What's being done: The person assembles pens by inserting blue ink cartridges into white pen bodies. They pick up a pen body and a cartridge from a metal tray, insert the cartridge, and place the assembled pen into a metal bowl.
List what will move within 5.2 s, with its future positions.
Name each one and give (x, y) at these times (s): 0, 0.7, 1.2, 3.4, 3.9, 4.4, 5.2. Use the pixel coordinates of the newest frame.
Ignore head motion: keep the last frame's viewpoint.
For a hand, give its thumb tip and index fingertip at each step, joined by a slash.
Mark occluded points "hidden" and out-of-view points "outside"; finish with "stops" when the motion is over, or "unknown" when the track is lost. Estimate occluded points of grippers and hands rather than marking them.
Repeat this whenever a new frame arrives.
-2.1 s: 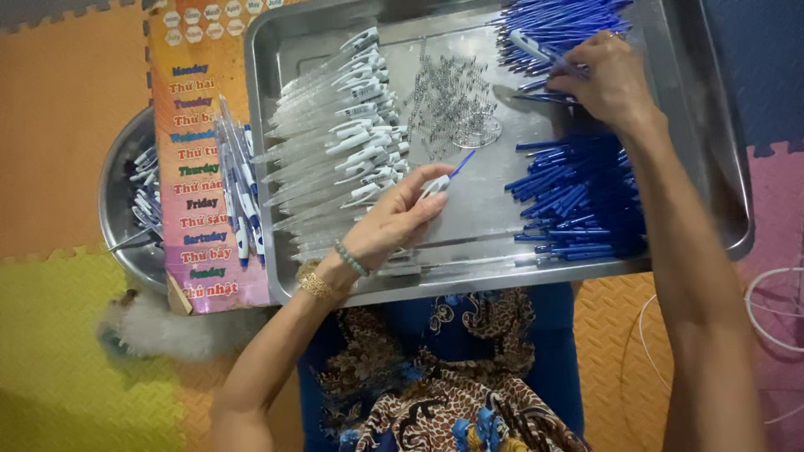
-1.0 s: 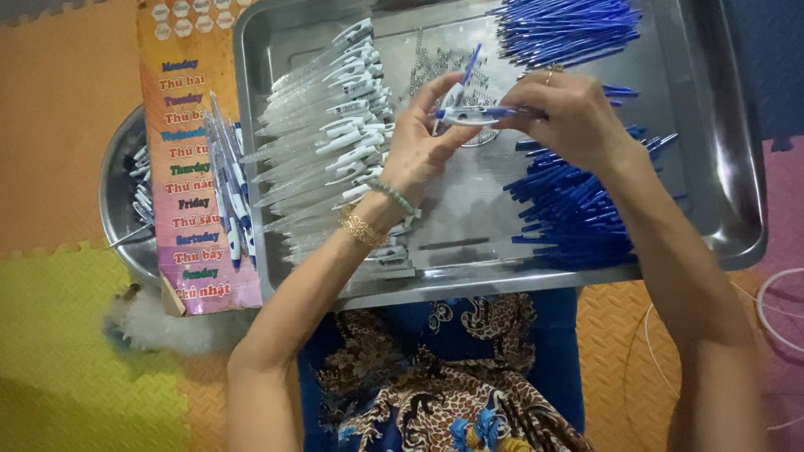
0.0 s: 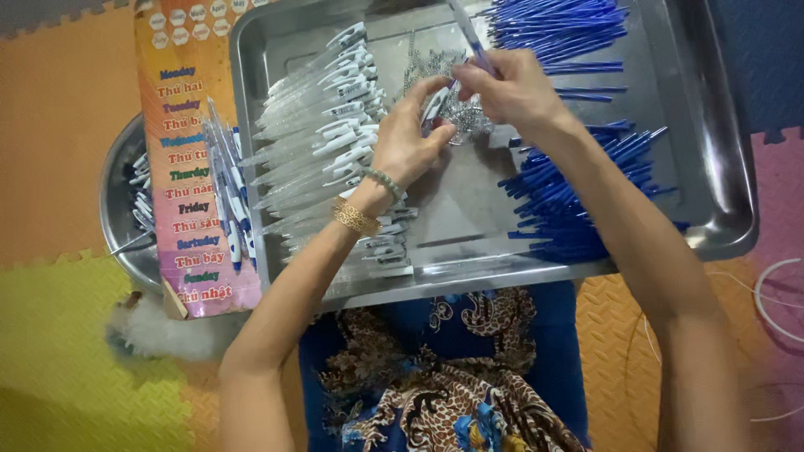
blue and white pen with clear barrel: (477, 48) (589, 14) hidden (562, 43) (548, 81) (533, 124) (334, 257)
thin blue ink cartridge: (452, 85) (518, 50) hidden hidden hidden hidden hidden
clear pen body with white clip: hidden hidden hidden hidden hidden (206, 197) (202, 253)
left hand: (454, 127)/(448, 77) (443, 127)/(445, 84) (440, 124)/(451, 80) (250, 207)/(228, 191) (262, 197)/(249, 198) (245, 223)/(240, 221) (307, 277)/(306, 256)
right hand: (457, 69)/(459, 83) (567, 15)/(564, 29) (620, 8)/(612, 26) (556, 75)/(558, 77) unknown

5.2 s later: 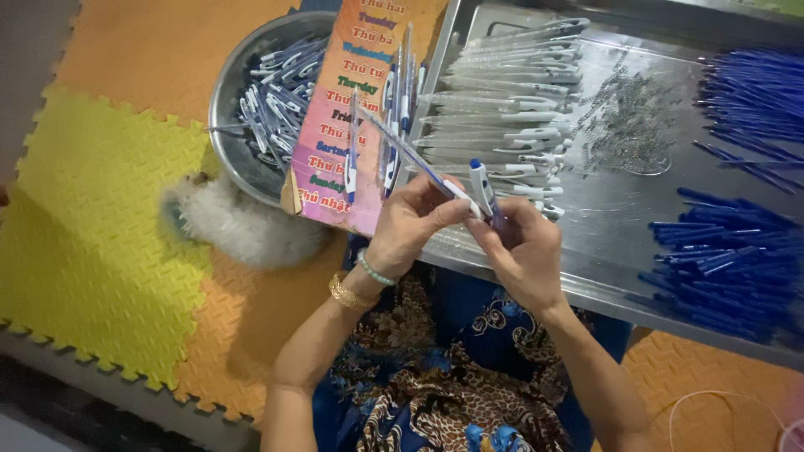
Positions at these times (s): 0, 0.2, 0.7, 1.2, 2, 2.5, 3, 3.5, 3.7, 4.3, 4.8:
blue and white pen with clear barrel: (489, 201) (531, 197) (628, 173) (636, 260) (627, 254) (645, 266) (685, 252) (692, 252) (688, 260) (679, 275) (747, 304)
clear pen body with white clip: (417, 161) (464, 200) (506, 245) (493, 245) (519, 226) (542, 229) (580, 221) (559, 221) (553, 222) (554, 221) (552, 212)
blue pen plunger: hidden hidden (564, 201) (528, 188) (545, 190) (569, 198) (614, 186) (602, 180) (592, 177) (579, 183) (575, 182)
left hand: (471, 206)/(467, 188) (446, 241)/(446, 237) (505, 244)/(533, 229) (495, 225)/(521, 225) (511, 239)/(536, 223) (532, 235)/(561, 230) (571, 231)/(590, 212) (560, 211)/(585, 213) (552, 209)/(580, 213) (550, 220)/(566, 205) (548, 215)/(571, 216)
right hand: (473, 222)/(483, 210) (515, 219)/(520, 209) (590, 194)/(572, 192) (551, 241)/(576, 238) (558, 232)/(573, 238) (582, 241)/(592, 245) (628, 228)/(640, 235) (625, 222)/(645, 231) (616, 225)/(629, 237) (579, 230)/(594, 243) (646, 245)/(624, 253)

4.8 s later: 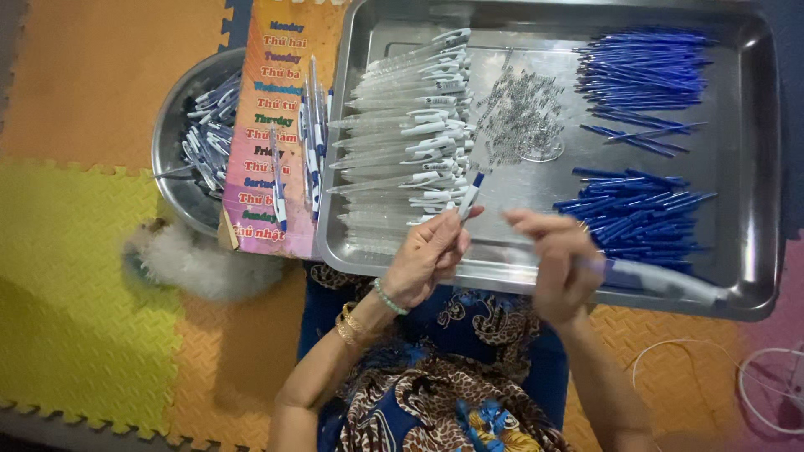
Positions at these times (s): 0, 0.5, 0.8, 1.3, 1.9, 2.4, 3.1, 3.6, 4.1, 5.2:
blue and white pen with clear barrel: (622, 271) (571, 164) (648, 126) (713, 140) (596, 124) (585, 113) (648, 103) (691, 109) (753, 97) (696, 110)
clear pen body with white clip: (462, 211) (485, 234) (486, 241) (480, 225) (544, 156) (507, 144) (463, 129) (433, 117) (476, 177) hidden
blue pen plunger: (477, 180) (513, 212) (557, 185) hidden hidden hidden hidden hidden hidden hidden
thin blue ink cartridge: hidden hidden hidden hidden hidden hidden (560, 125) (603, 127) (664, 111) hidden
left hand: (458, 215)/(482, 211) (478, 232)/(501, 233) (481, 239)/(505, 234) (474, 230)/(498, 226) (539, 160)/(541, 154) (557, 85)/(545, 105) (481, 135)/(457, 133) (473, 121)/(471, 123) (504, 109)/(482, 122) (399, 113)/(407, 95)
right hand: (535, 231)/(521, 241) (518, 189)/(513, 205) (582, 147)/(574, 167) (686, 154)/(690, 157) (557, 137)/(528, 137) (553, 134)/(547, 125) (601, 104)/(596, 111) (646, 104)/(636, 111) (707, 94)/(693, 98) (676, 125)/(677, 117)

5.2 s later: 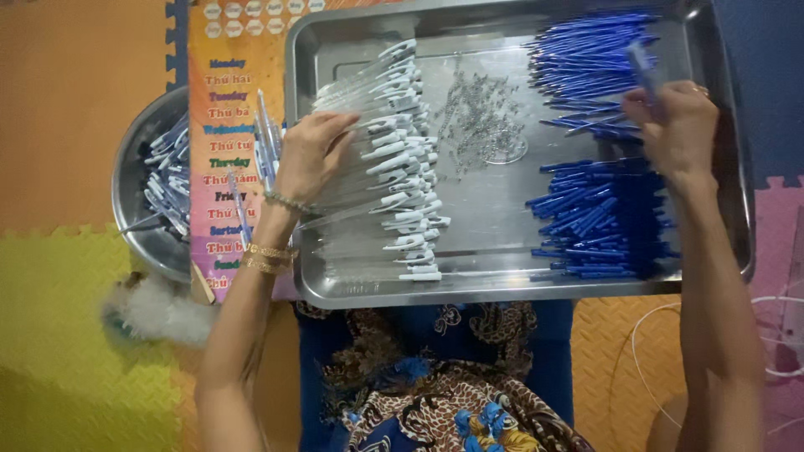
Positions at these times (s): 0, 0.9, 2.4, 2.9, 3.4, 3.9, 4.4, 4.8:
blue and white pen with clear barrel: (648, 85) (590, 100) hidden hidden (643, 176) (606, 230) (597, 227) (566, 230)
clear pen body with white clip: (240, 213) (240, 213) (240, 213) (240, 213) (240, 213) (240, 213) (248, 220) (238, 231)
blue pen plunger: (256, 270) (256, 270) (256, 270) (256, 270) (256, 270) (256, 270) (270, 261) (294, 276)
left hand: (354, 134)/(359, 116) (558, 117)/(543, 111) (293, 176)/(291, 157) (309, 197)/(303, 182) (296, 188)/(290, 168) (371, 221)/(362, 190) (242, 183)/(225, 174) (216, 199)/(213, 177)
right hand: (632, 103)/(631, 94) (591, 113)/(593, 102) unknown

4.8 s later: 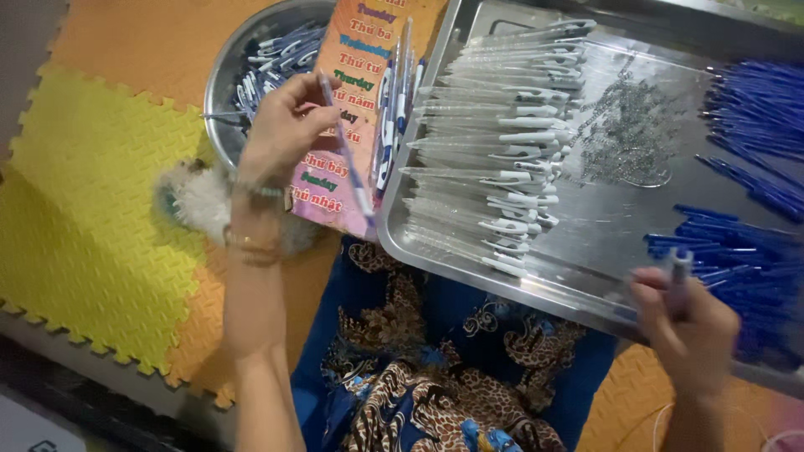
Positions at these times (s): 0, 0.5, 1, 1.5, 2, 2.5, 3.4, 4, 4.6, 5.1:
blue and white pen with clear barrel: (677, 284) (644, 291) (761, 260) (675, 302) (666, 304) (669, 316) (652, 348) (667, 337) (672, 333) (681, 337)
clear pen body with white clip: (348, 153) (525, 240) (541, 256) (540, 251) (547, 253) (556, 252) (574, 251) (570, 260) (571, 253) (579, 254)
blue pen plunger: (371, 221) (470, 217) (588, 211) (576, 207) (583, 215) (587, 215) (601, 214) (600, 220) stops
left hand: (339, 113)/(343, 90) (489, 215)/(472, 207) (543, 251)/(564, 248) (536, 233)/(562, 242) (542, 241)/(570, 239) (548, 242)/(579, 246) (564, 241)/(592, 242) (565, 245)/(594, 249) (563, 244)/(589, 244) (563, 249)/(585, 241)
right hand: (645, 288)/(643, 276) (579, 269)/(584, 251) (734, 254)/(657, 236) (587, 263)/(606, 267) (580, 261)/(601, 265) (584, 265)/(605, 273) (576, 280)/(592, 287) (590, 272)/(612, 280) (587, 267)/(608, 278) (601, 275)/(619, 286)

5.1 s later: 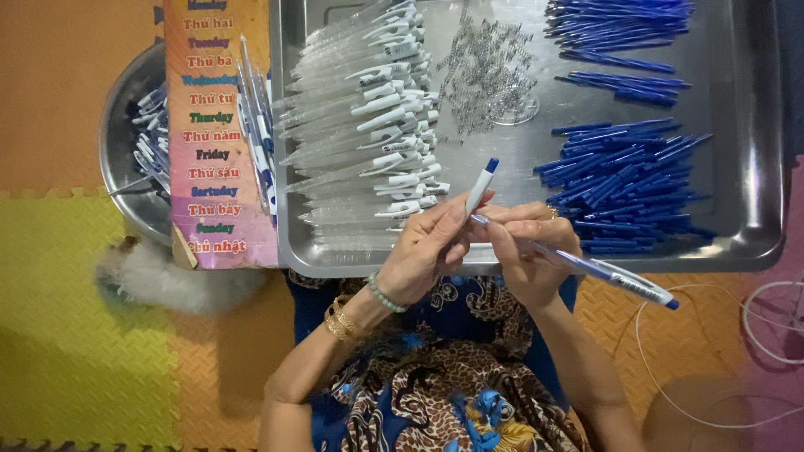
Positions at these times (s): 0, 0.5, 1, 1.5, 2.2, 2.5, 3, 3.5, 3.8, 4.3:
blue and white pen with clear barrel: (573, 260) (604, 268) (581, 161) (666, 119) (629, 136) (564, 123) (631, 105) (637, 98) (715, 58) (693, 43)
clear pen body with white clip: (467, 211) (478, 211) (485, 216) (470, 205) (485, 174) (466, 146) (433, 97) (491, 102) (458, 75) (426, 77)
blue pen plunger: (491, 166) (510, 169) (519, 198) (564, 166) hidden hidden hidden hidden hidden hidden
thin blue ink cartridge: hidden hidden hidden hidden hidden hidden (534, 129) (548, 122) (639, 94) hidden
left hand: (458, 209)/(481, 193) (469, 206)/(497, 193) (480, 207)/(509, 207) (463, 200)/(490, 194) (512, 186)/(502, 176) (511, 147)/(467, 148) (446, 115)/(461, 104) (508, 124)/(505, 114) (474, 89)/(453, 91) (438, 82)/(433, 79)
right hand: (490, 225)/(507, 231) (527, 223)/(519, 242) (520, 183)/(518, 190) (606, 133)/(591, 157) (579, 154)/(539, 159) (525, 135)/(498, 147) (566, 138)/(549, 132) (575, 126)/(561, 120) (663, 77)/(652, 71) (679, 56)/(692, 50)

